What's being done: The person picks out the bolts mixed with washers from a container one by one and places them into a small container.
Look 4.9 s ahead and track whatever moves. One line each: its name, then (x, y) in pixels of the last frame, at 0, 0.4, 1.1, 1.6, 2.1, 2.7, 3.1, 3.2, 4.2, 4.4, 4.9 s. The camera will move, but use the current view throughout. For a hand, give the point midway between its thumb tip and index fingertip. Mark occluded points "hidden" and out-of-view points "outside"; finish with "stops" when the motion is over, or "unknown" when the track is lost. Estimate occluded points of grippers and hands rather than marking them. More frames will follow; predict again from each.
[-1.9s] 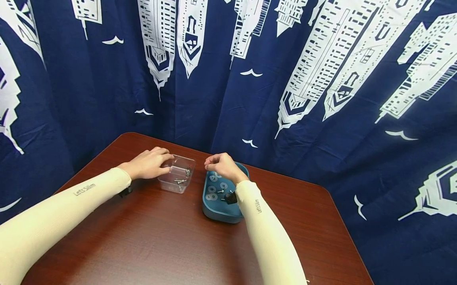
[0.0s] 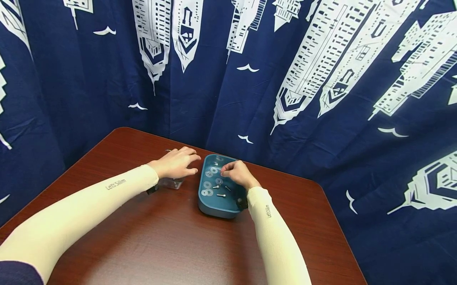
left hand: (204, 165) (209, 168) stops
right hand: (226, 174) (227, 175) (227, 179) (225, 181) (225, 183) (223, 182) stops

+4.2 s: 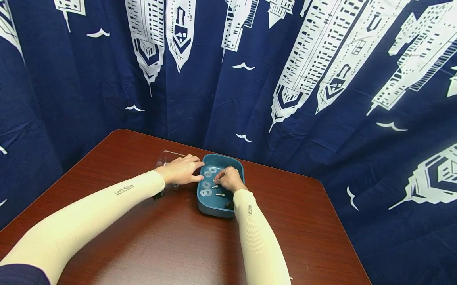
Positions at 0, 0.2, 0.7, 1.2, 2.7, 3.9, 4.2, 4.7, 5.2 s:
small silver bolt: (214, 181) (214, 181) (214, 181) (214, 181) (213, 172) (205, 163) (203, 162) (198, 160) (193, 159)
left hand: (209, 171) (209, 171) (209, 171) (209, 171) (206, 168) (188, 161) (182, 159) (176, 159) (170, 157)
right hand: (220, 182) (220, 182) (220, 182) (220, 182) (219, 174) (213, 164) (210, 163) (206, 161) (200, 160)

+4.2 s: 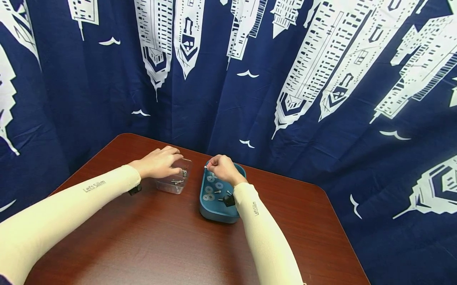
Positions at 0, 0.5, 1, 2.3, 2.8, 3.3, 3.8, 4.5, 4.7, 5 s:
small silver bolt: (206, 167) (202, 165) (197, 163) (184, 164) (182, 166) (180, 167) (176, 180) stops
left hand: (186, 164) (180, 163) (174, 162) (169, 165) (169, 165) (169, 165) (169, 165) (175, 164) (179, 165) (182, 165)
right hand: (213, 168) (209, 166) (204, 165) (191, 166) (189, 167) (187, 167) (189, 165) (202, 165) (206, 166) (209, 168)

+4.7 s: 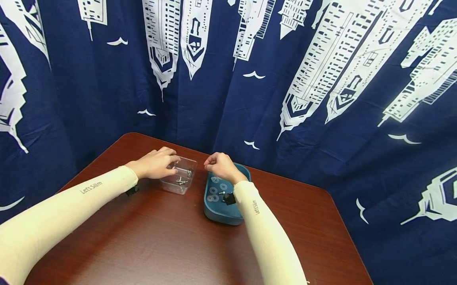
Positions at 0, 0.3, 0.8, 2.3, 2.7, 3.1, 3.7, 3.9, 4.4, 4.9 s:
left hand: (183, 165) (186, 166) (193, 167) (202, 171) (209, 176) (215, 179) stops
right hand: (210, 167) (214, 169) (220, 172) (230, 195) (228, 194) (227, 194) stops

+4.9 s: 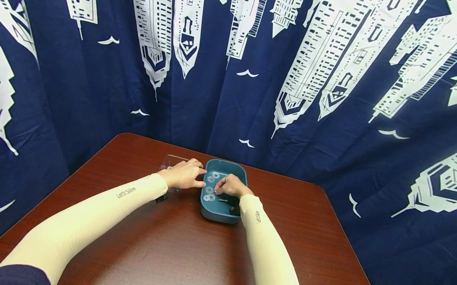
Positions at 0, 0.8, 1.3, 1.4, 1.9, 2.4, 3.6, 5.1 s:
small silver bolt: (216, 192) (217, 188) (218, 184) (218, 182) (214, 177) (209, 173) (196, 169) (180, 170)
left hand: (211, 178) (211, 178) (211, 178) (211, 178) (205, 173) (195, 169) (178, 164) (167, 166)
right hand: (220, 192) (222, 188) (222, 183) (222, 182) (219, 177) (215, 172) (202, 168) (186, 169)

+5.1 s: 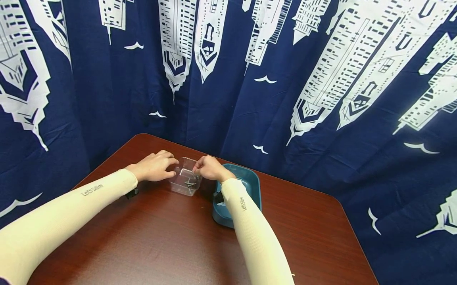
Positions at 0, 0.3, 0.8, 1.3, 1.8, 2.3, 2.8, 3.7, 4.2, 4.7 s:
small silver bolt: (194, 173) (183, 191) (183, 191) (183, 191) (183, 191) (183, 191) (183, 191) (183, 191) (183, 191) hidden
left hand: (182, 168) (182, 168) (182, 169) (183, 169) (182, 169) (183, 169) (191, 170) (213, 176) (224, 180) (226, 182)
right hand: (200, 173) (201, 173) (208, 173) (215, 174) (222, 176) (230, 179) (237, 183) (245, 188) (247, 191) (245, 193)

